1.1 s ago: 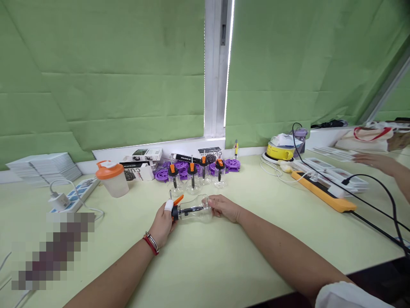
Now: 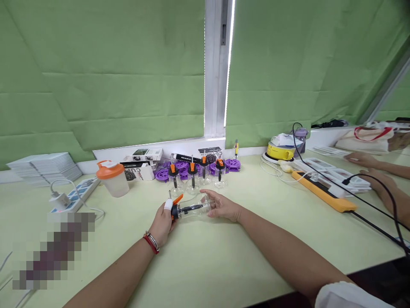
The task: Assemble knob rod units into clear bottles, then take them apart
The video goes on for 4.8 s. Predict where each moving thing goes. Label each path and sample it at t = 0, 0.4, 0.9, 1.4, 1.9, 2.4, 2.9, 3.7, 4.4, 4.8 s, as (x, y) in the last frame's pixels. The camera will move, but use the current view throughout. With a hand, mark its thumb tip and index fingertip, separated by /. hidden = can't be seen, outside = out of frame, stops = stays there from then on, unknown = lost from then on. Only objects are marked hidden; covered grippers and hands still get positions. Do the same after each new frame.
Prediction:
clear bottle: (196, 208) (196, 208) (198, 210) (196, 208) (197, 208) (197, 209) (195, 209) (169, 196) (154, 188) (154, 188)
black and orange knob rod unit: (176, 210) (176, 210) (177, 211) (176, 210) (176, 210) (177, 211) (174, 198) (159, 184) (150, 175) (151, 175)
left hand: (172, 199)/(179, 207) (173, 199)/(179, 206) (173, 199)/(178, 208) (173, 199)/(179, 206) (173, 199)/(179, 206) (173, 199)/(178, 206) (183, 210)/(179, 197) unknown
right hand: (208, 216)/(201, 192) (207, 210)/(201, 196) (207, 198)/(204, 209) (209, 215)/(202, 193) (207, 209)/(201, 198) (207, 207)/(201, 200) (205, 211)/(196, 196) (204, 206)/(208, 198) (216, 185)/(228, 177) (216, 185)/(227, 178)

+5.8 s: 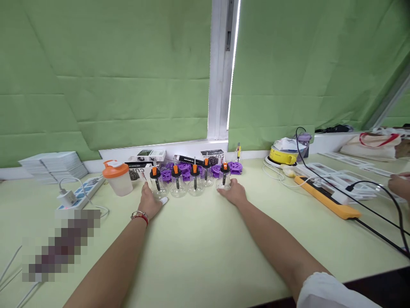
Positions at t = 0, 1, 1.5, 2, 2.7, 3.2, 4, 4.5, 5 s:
clear bottle: (224, 181) (171, 242) (172, 245) (173, 244) (172, 244) (171, 236) (188, 212) (188, 210) (193, 214)
black and orange knob rod unit: (225, 169) (168, 212) (172, 213) (173, 212) (172, 213) (166, 209) (169, 207) (170, 209) (173, 212)
left hand: (166, 198)/(146, 181) (175, 206)/(178, 201) (177, 209)/(183, 206) (177, 208)/(182, 205) (177, 208)/(183, 206) (167, 201)/(173, 200) (167, 196)/(172, 201) (170, 197)/(168, 208) (171, 198)/(170, 209)
right hand: (219, 189)/(230, 182) (199, 203)/(198, 216) (194, 199)/(200, 204) (196, 197)/(199, 204) (197, 199)/(199, 205) (196, 210)/(193, 211) (194, 200)/(192, 206) (196, 218)/(191, 190) (196, 201)/(193, 196)

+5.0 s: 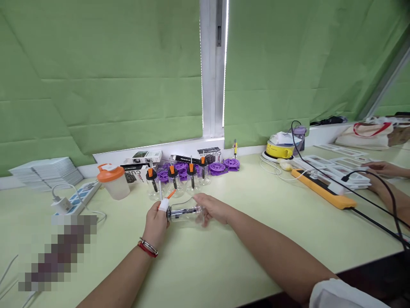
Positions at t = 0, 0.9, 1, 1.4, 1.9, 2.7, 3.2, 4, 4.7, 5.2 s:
clear bottle: (190, 214) (185, 210) (187, 210) (196, 205) (245, 181) stops
black and orange knob rod unit: (168, 213) (167, 212) (167, 212) (166, 212) (167, 211) (170, 213) (177, 205) (181, 212) stops
small black rod end piece: hidden hidden hidden hidden (189, 203) (192, 205) (194, 201) (194, 210) stops
left hand: (168, 199)/(167, 210) (166, 200)/(165, 211) (166, 199)/(166, 210) (164, 200)/(164, 209) (165, 199)/(166, 209) (168, 200)/(169, 204) (172, 208)/(165, 193) (188, 215)/(188, 212) (187, 215)/(186, 216) (187, 215)/(186, 217)
right hand: (193, 200)/(191, 195) (195, 216)/(185, 199) (193, 222)/(188, 189) (209, 212)/(195, 191) (239, 185)/(246, 175) (211, 194)/(209, 175) (195, 202)/(188, 202) (196, 211)/(196, 207) (194, 212)/(193, 209) (193, 212)/(193, 208)

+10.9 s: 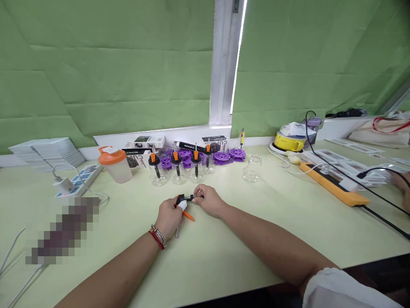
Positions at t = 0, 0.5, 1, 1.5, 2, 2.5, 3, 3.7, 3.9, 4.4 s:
left hand: (187, 202)/(187, 203) (187, 203)/(186, 205) (186, 203)/(186, 204) (183, 202)/(183, 202) (183, 202)/(184, 201) (183, 202)/(183, 203) (183, 203)/(183, 202) (182, 200)/(181, 201) (183, 197)/(180, 195) (187, 199)/(186, 195)

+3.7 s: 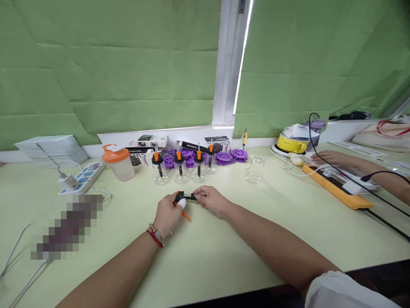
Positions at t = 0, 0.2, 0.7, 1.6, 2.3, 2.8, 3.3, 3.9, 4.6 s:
black and orange knob rod unit: (180, 198) (179, 197) (183, 197) (183, 200) (182, 200) (182, 201) (181, 201) (179, 199) (171, 196)
small black rod end piece: (194, 197) (194, 197) (202, 200) (196, 199) (198, 200) (198, 201) (198, 200) (195, 198) (212, 195)
left hand: (185, 200)/(184, 200) (186, 197)/(182, 195) (190, 198)/(189, 194) (190, 202)/(185, 203) (187, 202)/(183, 204) (186, 203)/(183, 204) (187, 202)/(183, 204) (185, 200)/(180, 200) (178, 197)/(170, 190)
right hand: (195, 199)/(194, 195) (194, 201)/(193, 196) (198, 196)/(200, 198) (195, 198)/(197, 197) (196, 197)/(198, 197) (195, 196)/(197, 196) (197, 198)/(197, 196) (196, 198)/(197, 198) (212, 196)/(215, 196)

